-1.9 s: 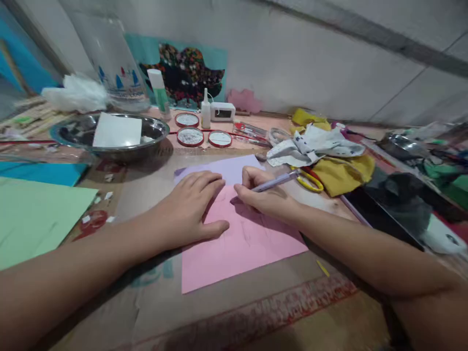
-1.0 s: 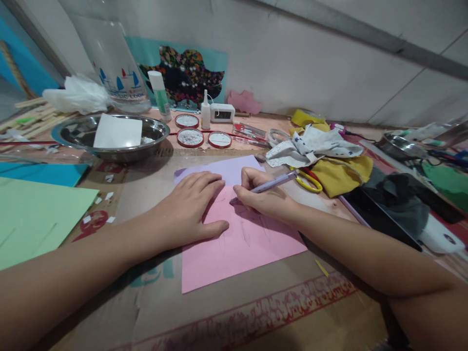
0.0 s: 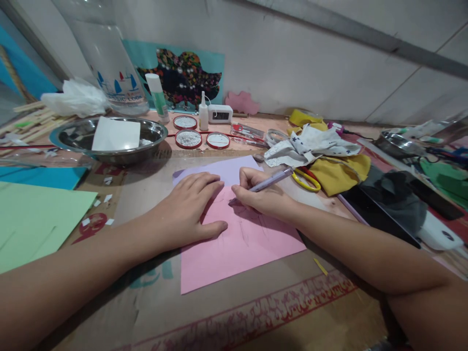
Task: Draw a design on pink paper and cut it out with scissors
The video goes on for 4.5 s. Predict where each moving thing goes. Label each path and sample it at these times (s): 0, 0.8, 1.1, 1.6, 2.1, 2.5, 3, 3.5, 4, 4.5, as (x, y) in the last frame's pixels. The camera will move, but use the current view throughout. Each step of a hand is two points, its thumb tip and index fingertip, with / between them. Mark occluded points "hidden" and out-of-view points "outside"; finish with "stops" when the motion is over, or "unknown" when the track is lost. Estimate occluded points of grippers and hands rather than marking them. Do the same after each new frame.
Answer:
pink paper sheet: (237, 239) (237, 239) (237, 240) (236, 239) (236, 239) (237, 239) (236, 239) (237, 232) (237, 224) (236, 214)
purple pen: (265, 183) (266, 183) (265, 182) (267, 182) (267, 183) (268, 183) (269, 182) (292, 162) (336, 163) (319, 147)
left hand: (224, 224)/(222, 186) (225, 224)/(223, 186) (224, 224)/(223, 187) (225, 224)/(223, 187) (224, 224)/(222, 186) (224, 224)/(222, 186) (224, 224)/(223, 187) (224, 222)/(223, 186) (214, 191)/(211, 196) (204, 180)/(208, 181)
right hand: (228, 189)/(244, 191) (228, 194)/(244, 193) (230, 194)/(245, 192) (234, 193)/(248, 193) (236, 194)/(249, 193) (236, 193)/(249, 193) (239, 195)/(252, 194) (253, 157)/(265, 167) (278, 139)/(272, 155) (270, 143)/(270, 141)

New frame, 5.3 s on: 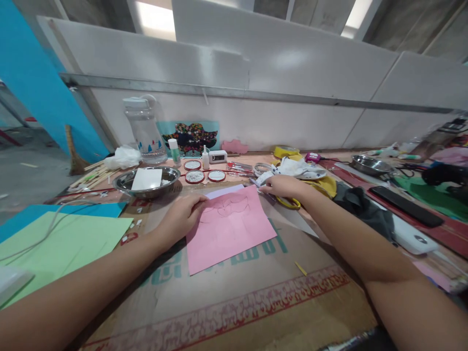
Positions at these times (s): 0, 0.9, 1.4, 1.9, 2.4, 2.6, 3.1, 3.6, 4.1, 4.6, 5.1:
pink paper sheet: (229, 226) (232, 231) (230, 230) (233, 226) (232, 218) (232, 233) (235, 241) (235, 250) stops
purple pen: (257, 183) (258, 178) (258, 178) (258, 178) (258, 178) (258, 178) (254, 184) (237, 195) (229, 198) stops
left hand: (205, 203)/(210, 205) (207, 206)/(210, 211) (207, 207)/(210, 210) (206, 205)/(208, 208) (205, 198)/(204, 195) (208, 204)/(208, 206) (208, 210)/(212, 211) (211, 218)/(216, 219) (209, 223)/(216, 226) stops
right hand: (259, 189)/(269, 193) (251, 194)/(259, 197) unknown

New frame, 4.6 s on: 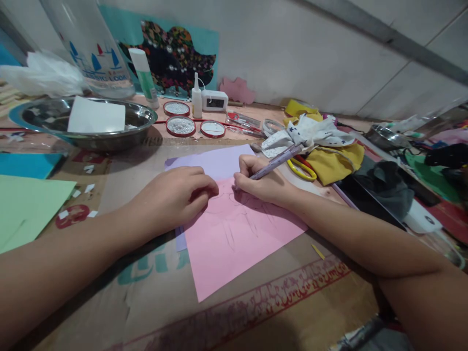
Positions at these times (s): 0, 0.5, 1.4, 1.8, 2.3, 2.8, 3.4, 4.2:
purple pen: (270, 167) (273, 164) (319, 159) (320, 174) (321, 166) (315, 160) (281, 163) (322, 148)
right hand: (231, 178)/(247, 178) (233, 177)/(247, 178) (229, 173)/(239, 177) (227, 177)/(234, 176) (233, 173)/(247, 175) (242, 162)/(257, 170) (236, 175)/(251, 178) (235, 169)/(247, 174)

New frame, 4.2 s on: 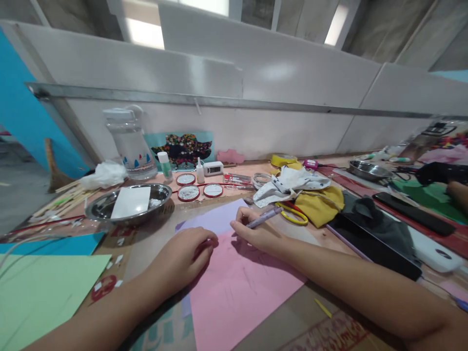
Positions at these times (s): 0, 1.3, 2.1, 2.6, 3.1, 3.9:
pink paper sheet: (238, 285) (238, 267) (230, 267) (235, 263) (236, 252) (236, 260)
purple pen: (259, 221) (244, 204) (276, 191) (254, 151) (263, 152) (293, 156)
small pink paper cutout: (230, 156) (230, 156) (230, 156) (230, 156) (232, 161) (240, 176)
left hand: (208, 248)/(216, 248) (208, 237)/(207, 238) (204, 237)/(205, 236) (204, 236)/(210, 239) (205, 237)/(212, 241) (229, 182)/(222, 177)
right hand: (228, 227)/(238, 230) (258, 211)/(256, 207) (256, 186)/(252, 196) (243, 155)/(245, 158) unknown

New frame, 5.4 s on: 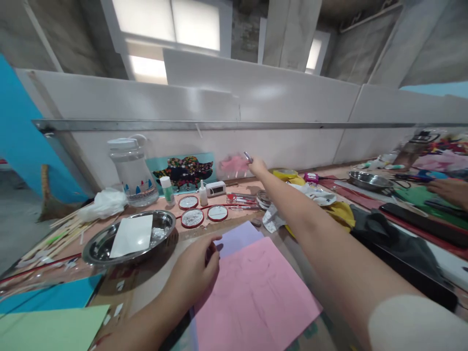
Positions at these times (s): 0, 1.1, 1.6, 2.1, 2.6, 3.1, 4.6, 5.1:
pink paper sheet: (250, 295) (250, 295) (250, 295) (250, 295) (250, 295) (250, 295) (244, 285) outside
purple pen: (249, 159) (245, 181) (242, 178) (234, 165) (229, 162) (257, 174) hidden (264, 250)
small pink paper cutout: (234, 164) (235, 186) (235, 184) (232, 171) (227, 173) stops
left hand: (214, 252)/(221, 240) (215, 254)/(224, 250) (216, 254)/(224, 254) (216, 254)/(225, 255) (215, 256)/(225, 255) (219, 254)/(225, 255) (217, 260)/(209, 266) (231, 292)/(221, 283)
right hand: (245, 165)/(248, 163) (241, 189)/(242, 185) (239, 183)/(241, 180) (232, 171)/(234, 169) (226, 168)/(228, 164) (247, 161)/(239, 179) unknown

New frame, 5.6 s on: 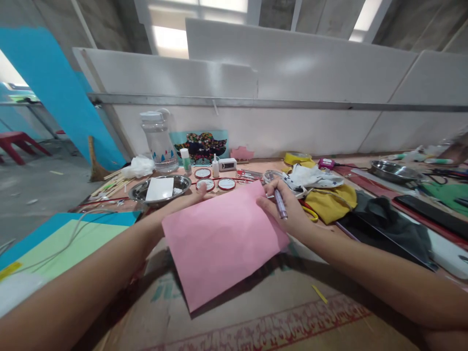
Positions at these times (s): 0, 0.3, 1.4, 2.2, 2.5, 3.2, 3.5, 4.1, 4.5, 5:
pink paper sheet: (225, 241) (236, 255) (247, 262) (245, 274) (246, 274) (241, 270) (244, 271) stops
purple pen: (279, 202) (279, 211) (276, 208) (268, 212) (266, 213) (267, 233) (273, 231) (266, 214) stops
left hand: (211, 183)/(222, 214) (224, 228)/(220, 232) (228, 229)/(230, 219) (226, 231)/(220, 235) (225, 231)/(219, 236) (227, 228)/(221, 232) (230, 232)/(220, 235) (225, 232)/(220, 234) stops
right hand: (256, 201)/(269, 198) (261, 214)/(271, 210) (246, 200)/(244, 204) (236, 211)/(248, 213) (237, 215)/(250, 218) (241, 214)/(238, 218) (241, 214)/(234, 221) (239, 219)/(249, 221) stops

